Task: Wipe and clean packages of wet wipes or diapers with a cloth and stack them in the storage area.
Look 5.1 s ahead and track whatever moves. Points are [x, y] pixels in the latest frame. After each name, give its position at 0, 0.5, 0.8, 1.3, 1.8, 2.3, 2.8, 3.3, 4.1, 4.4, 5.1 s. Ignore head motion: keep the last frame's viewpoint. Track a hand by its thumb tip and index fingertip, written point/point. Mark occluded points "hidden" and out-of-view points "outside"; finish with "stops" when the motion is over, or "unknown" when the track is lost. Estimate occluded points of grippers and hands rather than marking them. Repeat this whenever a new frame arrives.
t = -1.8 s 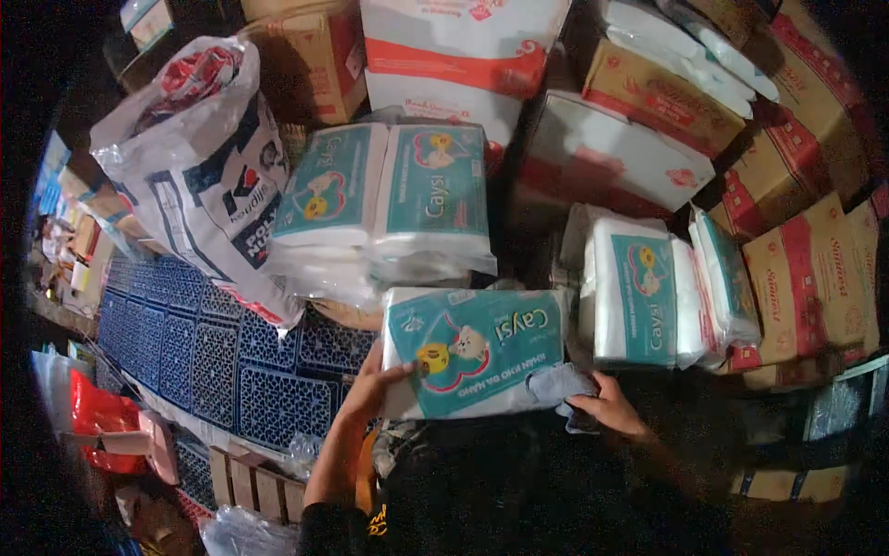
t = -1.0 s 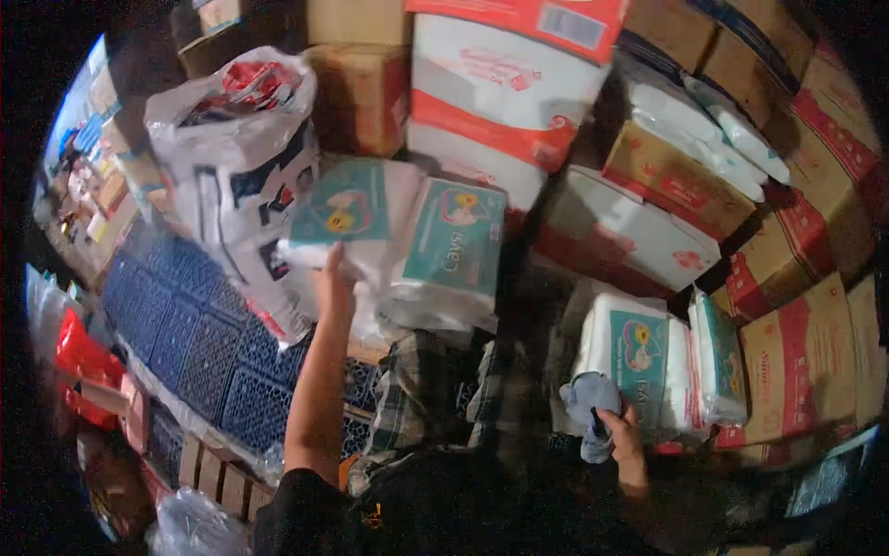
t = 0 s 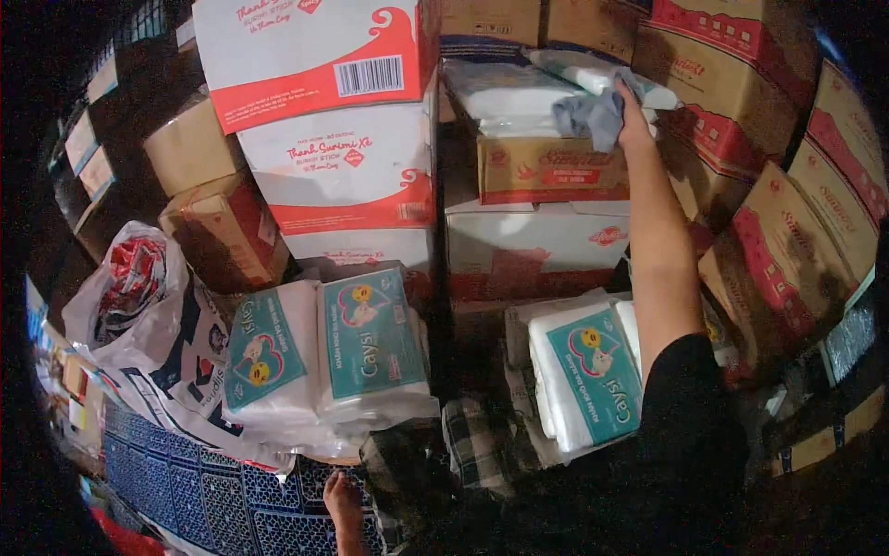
gray-blue cloth: [590, 117] [613, 135] [697, 198] [676, 352] outside [474, 434] [389, 520] [500, 418] [425, 445] [508, 401] [585, 424]
Caysi wipes pack with diagonal teal label: [600, 78] [617, 87] [667, 128] [539, 403] [445, 489] [424, 483] [434, 474] [432, 480] [416, 505] [428, 492] [457, 483]
left hand: [334, 473]/[337, 469] [352, 460]/[352, 455] [388, 452]/[378, 440] [472, 447]/[481, 413] [373, 484]/[383, 463] [356, 486]/[356, 471] [339, 489]/[355, 471] [372, 488]/[359, 469] [396, 523]/[366, 493] [392, 512]/[367, 487] [415, 545]/[405, 527]
right hand: [617, 80]/[605, 83] [638, 113]/[629, 111] [734, 186]/[720, 171] [668, 373]/[657, 340] [442, 547]/[422, 543] [488, 440]/[469, 413] [422, 537]/[386, 530] [510, 427]/[503, 405] [439, 457]/[436, 438] [506, 415]/[517, 391] [586, 402]/[568, 395]

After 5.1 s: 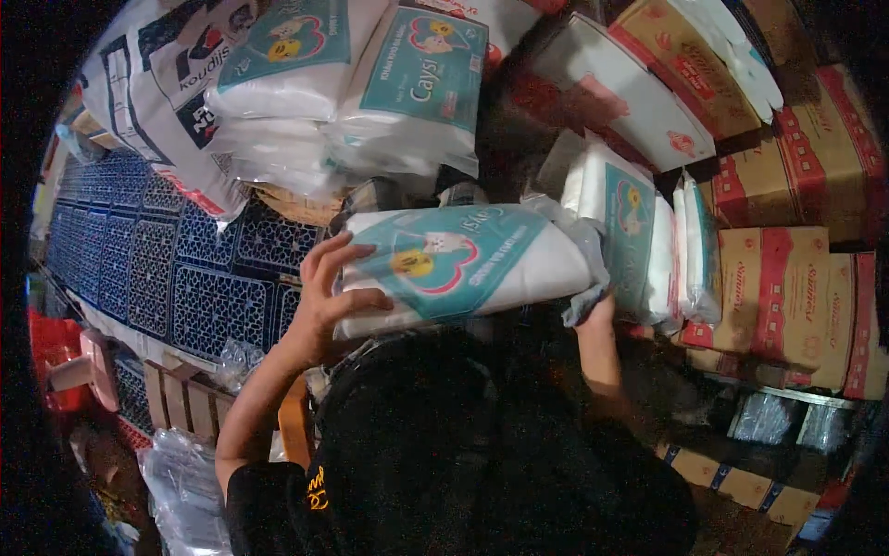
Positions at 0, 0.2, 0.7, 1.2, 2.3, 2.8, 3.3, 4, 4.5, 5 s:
gray-blue cloth: [589, 278] [608, 256] [388, 282] [488, 199] [537, 224] [560, 195] [352, 246] [525, 270] [541, 271] [527, 240]
Caysi wipes pack with diagonal teal label: [461, 264] [450, 271] [451, 260] [441, 259] [444, 255] [442, 260] [490, 252] [421, 256] [415, 258] [463, 271]
left hand: [377, 330]/[379, 300] [355, 365]/[359, 304] [344, 233]/[353, 224] [368, 250]/[350, 230] [366, 246]/[361, 232] [362, 246]/[353, 215] [376, 273]/[365, 234] [340, 249]/[328, 222] [348, 291]/[302, 198] [408, 281]/[408, 196]
right hand: [606, 257]/[585, 241] [607, 259]/[610, 248] [406, 339]/[390, 318] [493, 222]/[499, 189] [539, 216]/[546, 205] [562, 197]/[574, 167] [380, 299]/[338, 249] [524, 268]/[545, 249] [536, 285]/[537, 271] [536, 266]/[527, 254]

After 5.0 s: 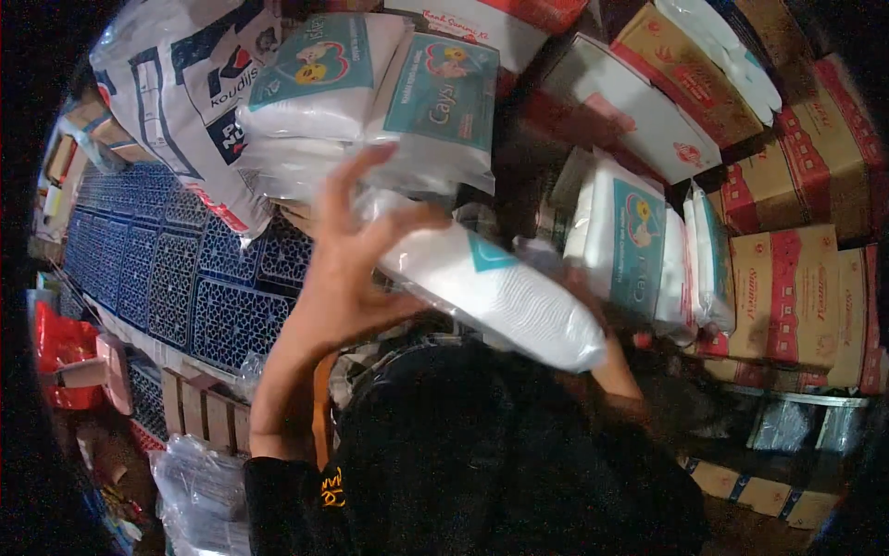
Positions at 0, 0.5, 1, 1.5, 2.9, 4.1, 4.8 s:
gray-blue cloth: [539, 256] [497, 225] [634, 285] [408, 338] [538, 308] outside [767, 76]
Caysi wipes pack with diagonal teal label: [479, 285] [508, 197] [519, 180] [450, 268] [468, 105] [440, 87] [440, 87]
teal and white Caysi wipes pack: [729, 49] [729, 49] [729, 49] [729, 49] [729, 49] [732, 8] outside
left hand: [429, 289]/[427, 211] [502, 240]/[482, 166] [432, 214]/[381, 151] [333, 242]/[361, 229] [398, 170]/[421, 168] [381, 233]/[376, 228] [416, 228]/[408, 224]
right hand: [549, 281]/[540, 270] [544, 268]/[509, 180] [635, 294]/[670, 192] [437, 353]/[393, 315] [535, 328]/[534, 314] outside [716, 37]/[729, 27]

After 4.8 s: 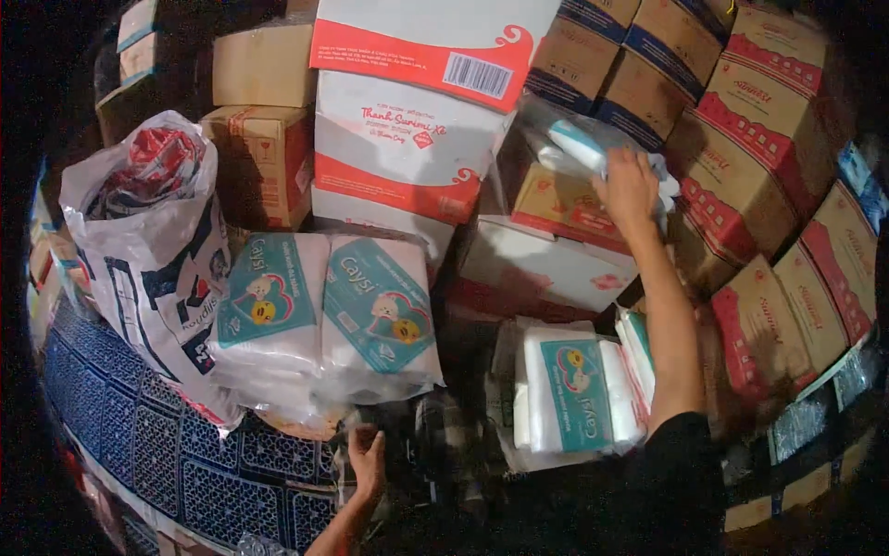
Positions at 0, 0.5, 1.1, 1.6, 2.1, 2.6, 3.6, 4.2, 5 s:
gray-blue cloth: [658, 188] [721, 365] [520, 435] [355, 468] [448, 403] [340, 482] [423, 427] [397, 481] [506, 468]
teal and white Caysi wipes pack: [590, 145] [563, 387] [400, 487] [412, 473] [397, 472] [409, 460] [382, 468] [398, 466] [404, 471]
left hand: [379, 431]/[371, 427] [404, 367]/[467, 379] [318, 481]/[334, 472] [331, 472]/[326, 456] [339, 470]/[309, 447] [318, 441]/[304, 421] [344, 477]/[316, 442] [356, 510]/[322, 462] [358, 509]/[324, 465]
right hand: [605, 175]/[614, 157] [664, 435]/[685, 413] [508, 450]/[511, 413] [356, 485]/[346, 450] [441, 411]/[446, 391] [349, 518]/[337, 493] [432, 443]/[423, 414] [388, 476]/[380, 452] [504, 452]/[497, 437]

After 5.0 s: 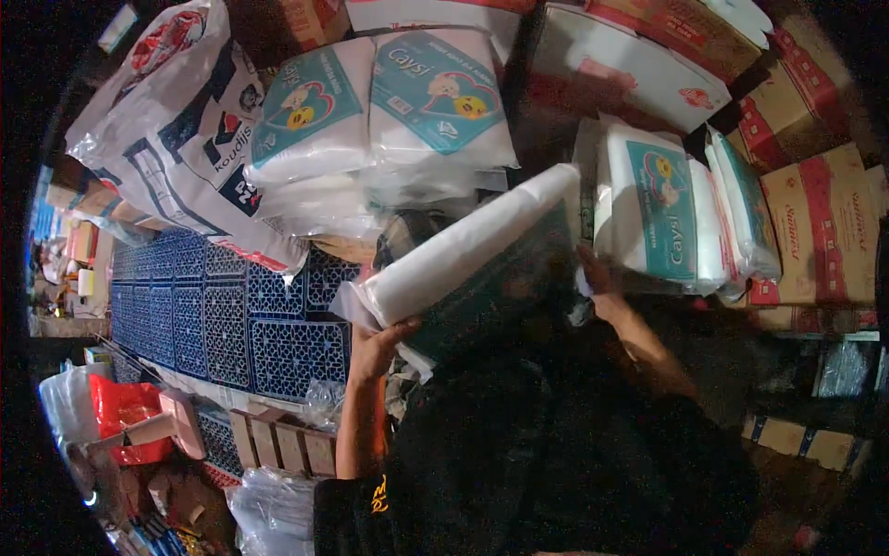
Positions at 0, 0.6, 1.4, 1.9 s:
gray-blue cloth: [583, 289] [587, 251] [534, 250] [465, 290]
teal and white Caysi wipes pack: [472, 271] [462, 249] [414, 259] [472, 254]
left hand: [416, 322]/[382, 273] [435, 329]/[404, 246] [370, 315]/[339, 268] [378, 372]/[371, 270]
right hand: [584, 269]/[578, 251] [574, 241]/[552, 186] [519, 247]/[509, 173] [454, 291]/[413, 238]

